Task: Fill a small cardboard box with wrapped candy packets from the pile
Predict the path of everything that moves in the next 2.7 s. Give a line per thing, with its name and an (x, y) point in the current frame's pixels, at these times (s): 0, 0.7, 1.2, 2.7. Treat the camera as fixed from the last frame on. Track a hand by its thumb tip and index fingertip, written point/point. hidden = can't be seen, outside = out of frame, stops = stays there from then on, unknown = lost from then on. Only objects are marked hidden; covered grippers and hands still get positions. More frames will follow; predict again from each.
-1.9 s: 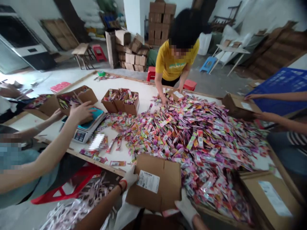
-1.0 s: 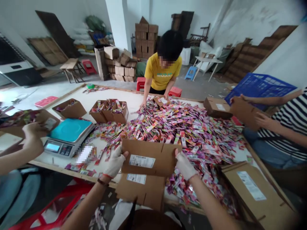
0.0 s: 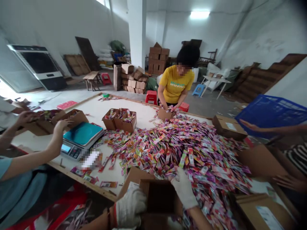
small brown cardboard box with white label: (158, 197) (160, 197) (155, 196) (118, 160)
left hand: (146, 216)/(142, 212) (151, 195)/(157, 187) (154, 210)/(155, 190) (113, 158)/(111, 160)
right hand: (173, 177)/(174, 171) (173, 203)/(179, 196) (163, 188)/(160, 189) (132, 147)/(133, 143)

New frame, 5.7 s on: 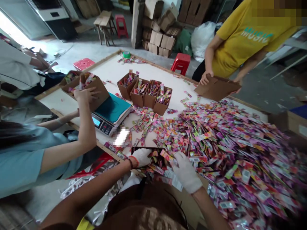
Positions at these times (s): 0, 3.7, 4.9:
small brown cardboard box with white label: (153, 164) (135, 141) (135, 141)
small brown cardboard box with white label: (185, 198) (185, 160) (181, 167)
left hand: (152, 158)/(151, 151) (212, 203)/(211, 187) (209, 189)/(218, 181)
right hand: (171, 162)/(168, 155) (245, 192)/(238, 186) (214, 200)/(212, 192)

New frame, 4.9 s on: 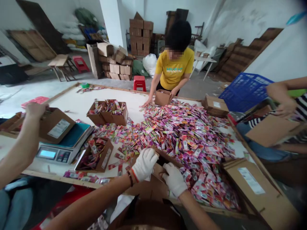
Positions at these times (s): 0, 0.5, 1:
left hand: (155, 163)/(159, 154) (154, 169)/(158, 165) (160, 175)/(169, 156)
right hand: (164, 172)/(163, 168) (167, 169)/(168, 170) (175, 157)/(172, 159)

